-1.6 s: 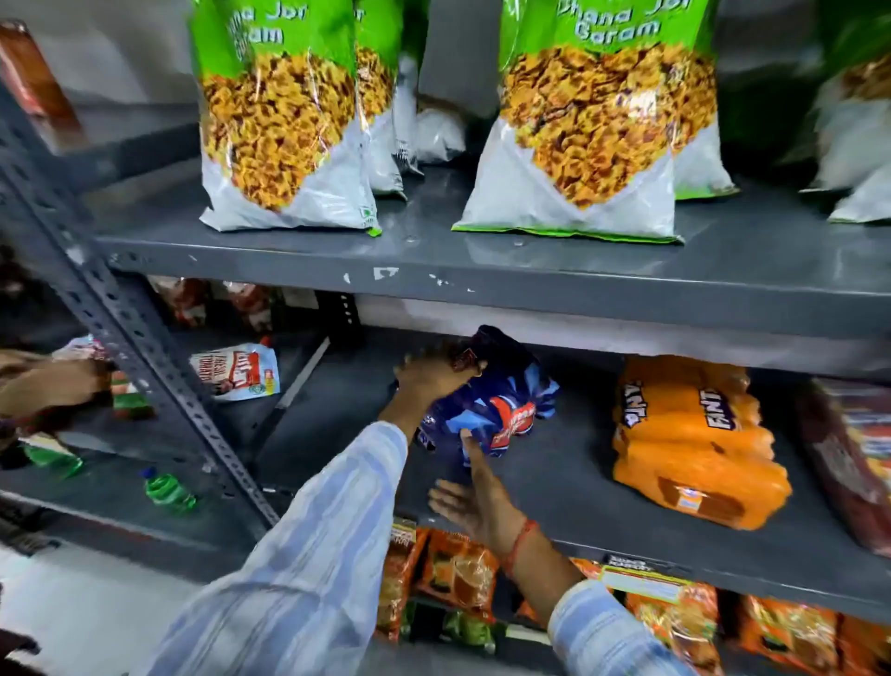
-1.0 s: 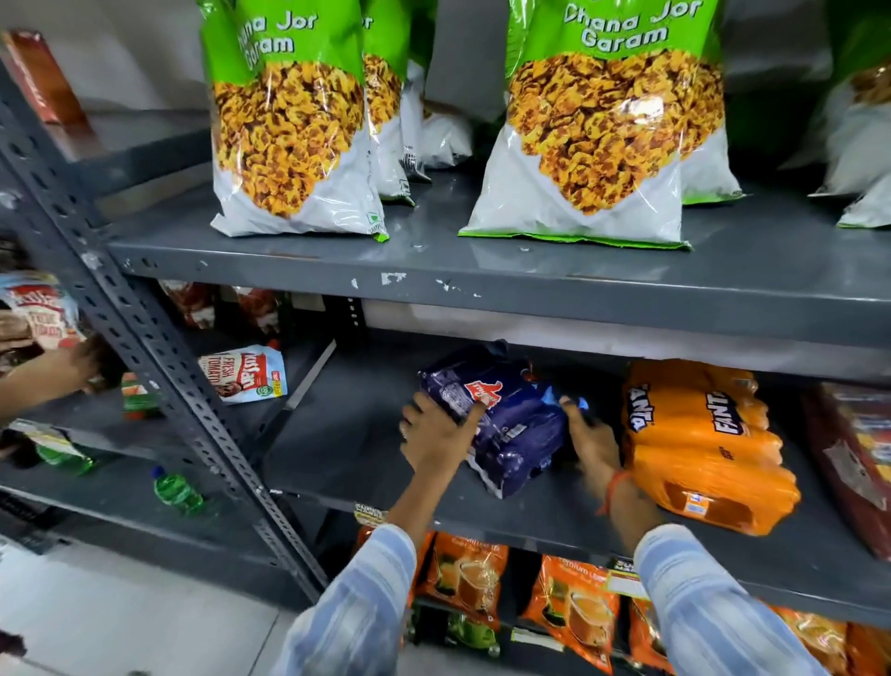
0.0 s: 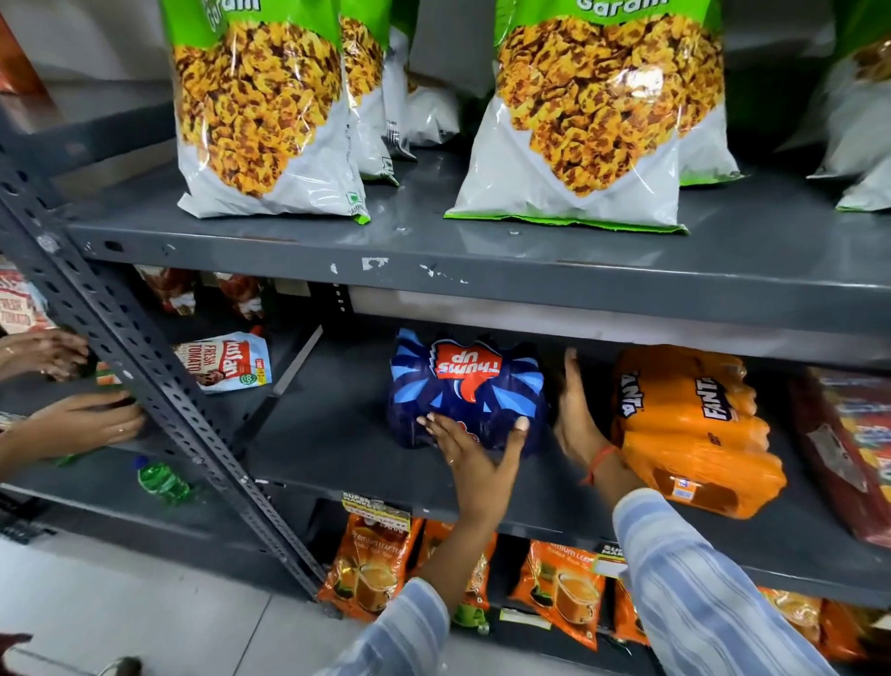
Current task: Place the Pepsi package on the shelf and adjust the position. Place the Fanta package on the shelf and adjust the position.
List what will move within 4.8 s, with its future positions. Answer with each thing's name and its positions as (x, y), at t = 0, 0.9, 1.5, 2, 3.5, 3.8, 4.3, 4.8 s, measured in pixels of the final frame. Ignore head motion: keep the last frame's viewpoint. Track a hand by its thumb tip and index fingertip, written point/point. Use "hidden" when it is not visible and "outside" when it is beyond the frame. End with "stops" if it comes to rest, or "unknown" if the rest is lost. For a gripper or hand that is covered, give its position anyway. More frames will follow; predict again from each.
blue Thums Up bottle pack: (466, 393) (472, 393) (462, 404) (465, 434) (477, 438) stops
orange Fanta bottle pack: (692, 428) (692, 428) (692, 428) (692, 428) (696, 431) (721, 424) (720, 431) (718, 447)
left hand: (522, 428)/(438, 411) (436, 400)/(383, 388) (415, 420)/(391, 396) (410, 444)/(390, 409) (738, 439)/(658, 437) (771, 455)/(637, 394) (740, 484)/(653, 441) (783, 442)/(649, 406)
right hand: (564, 351)/(526, 361) (506, 436)/(479, 434) (539, 373)/(520, 387) (556, 414)/(533, 413) (747, 412)/(748, 394) (762, 441)/(768, 396) (793, 441)/(777, 426) (812, 433)/(794, 448)

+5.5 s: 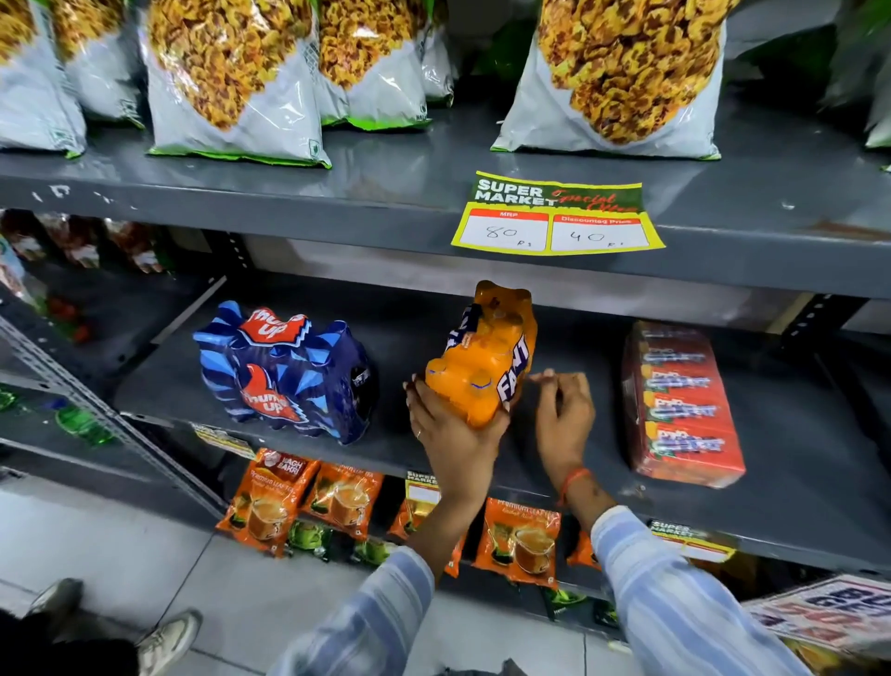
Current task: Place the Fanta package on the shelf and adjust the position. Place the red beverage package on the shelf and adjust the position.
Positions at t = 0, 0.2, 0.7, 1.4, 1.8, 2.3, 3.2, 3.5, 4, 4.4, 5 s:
orange Fanta bottle pack: (487, 355) (477, 369) (467, 385) (463, 399) (460, 401) (443, 398) stops
red Maaza juice carton pack: (679, 403) (679, 403) (679, 403) (679, 403) (679, 403) (679, 403) (649, 395) (657, 392) (668, 406) (655, 405) (641, 419)
left hand: (514, 406)/(423, 378) (473, 410)/(411, 359) (408, 401)/(388, 377) (398, 411)/(377, 386) (401, 412)/(367, 380) (567, 401)/(503, 339) (674, 439)/(668, 439) (694, 440)/(676, 434) (727, 454)/(658, 407) (750, 463)/(657, 423) (715, 422)/(651, 389)
right hand: (551, 375)/(538, 384) (550, 356)/(556, 351) (548, 346)/(525, 350) (552, 373)/(534, 367) (550, 372)/(531, 367) (614, 372)/(625, 356) (725, 440)/(709, 443) (739, 445)/(713, 442) (785, 393)/(773, 396) (780, 376)/(780, 373) (799, 443)/(778, 450)

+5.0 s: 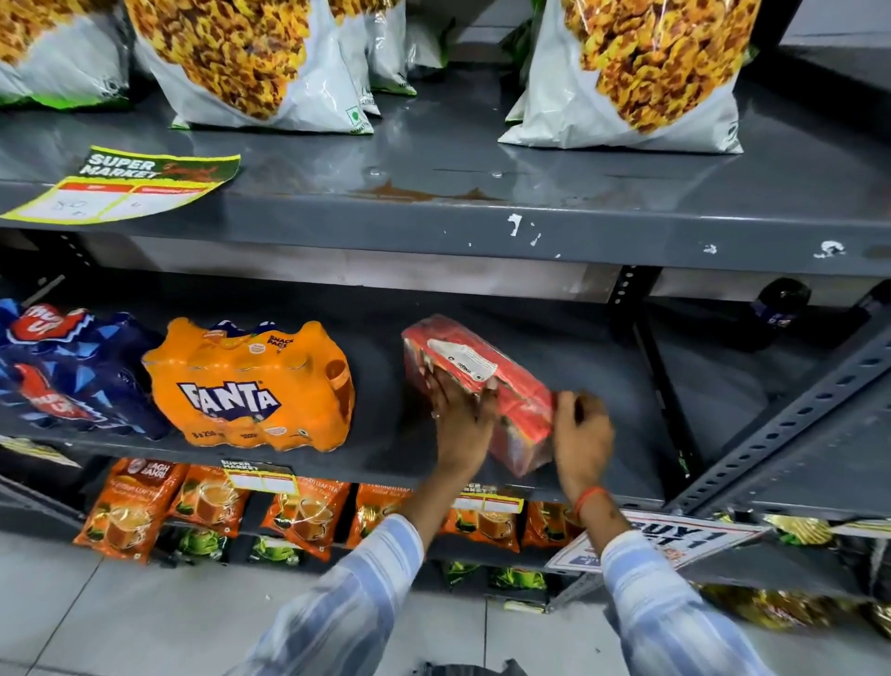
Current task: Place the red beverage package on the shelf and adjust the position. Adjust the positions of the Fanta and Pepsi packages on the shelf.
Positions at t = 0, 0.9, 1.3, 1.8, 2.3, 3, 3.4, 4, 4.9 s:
orange Fanta bottle pack: (251, 385) (251, 385) (251, 385) (251, 385) (251, 385) (251, 385) (251, 385) (251, 385) (270, 384)
red Maaza juice carton pack: (479, 390) (472, 396) (465, 396) (457, 410) (454, 415) (458, 421) (497, 428) (506, 428) (506, 428)
left hand: (489, 385)/(447, 360) (439, 362)/(446, 349) (386, 397)/(370, 380) (374, 408)/(359, 387) (354, 411)/(358, 403) (366, 416)/(372, 412) (405, 424)/(404, 405) (391, 423)/(361, 386) (206, 399)/(173, 371)
right hand: (563, 397)/(554, 406) (437, 433)/(434, 398) (534, 385)/(545, 368) (529, 401)/(542, 389) (530, 410)/(546, 398) (538, 415)/(541, 405) (582, 425)/(579, 416) (504, 401)/(546, 365) (286, 398)/(338, 370)

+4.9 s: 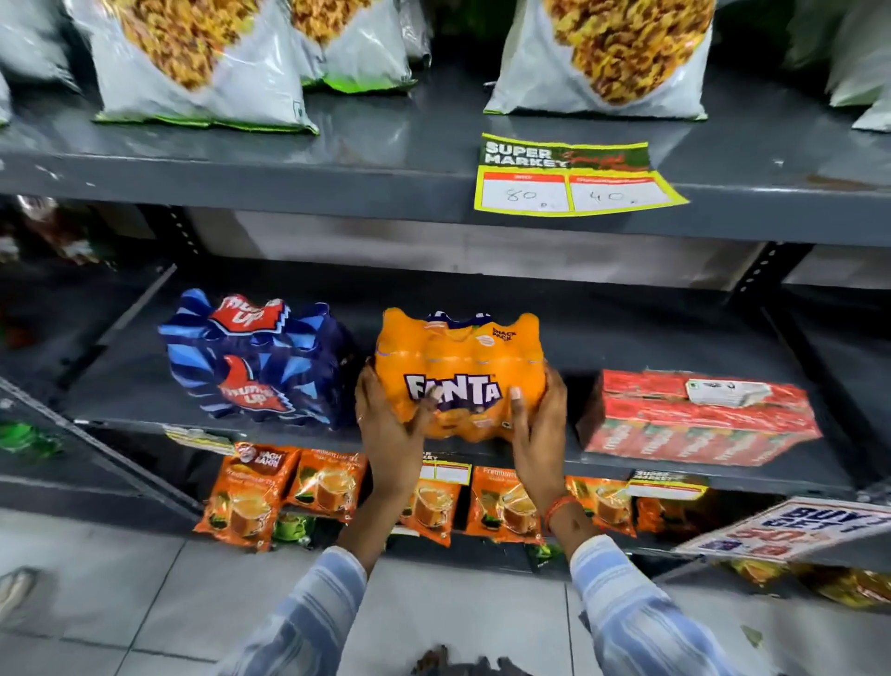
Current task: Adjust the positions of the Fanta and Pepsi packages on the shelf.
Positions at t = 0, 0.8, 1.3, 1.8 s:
orange Fanta bottle pack: (459, 374) (474, 376) stops
left hand: (437, 389)/(375, 361) (450, 389)/(388, 361) (267, 367)/(169, 358) (256, 378)/(169, 346)
right hand: (520, 387)/(542, 359) (535, 390)/(557, 361) (308, 393)/(350, 342) (298, 386)/(339, 349)

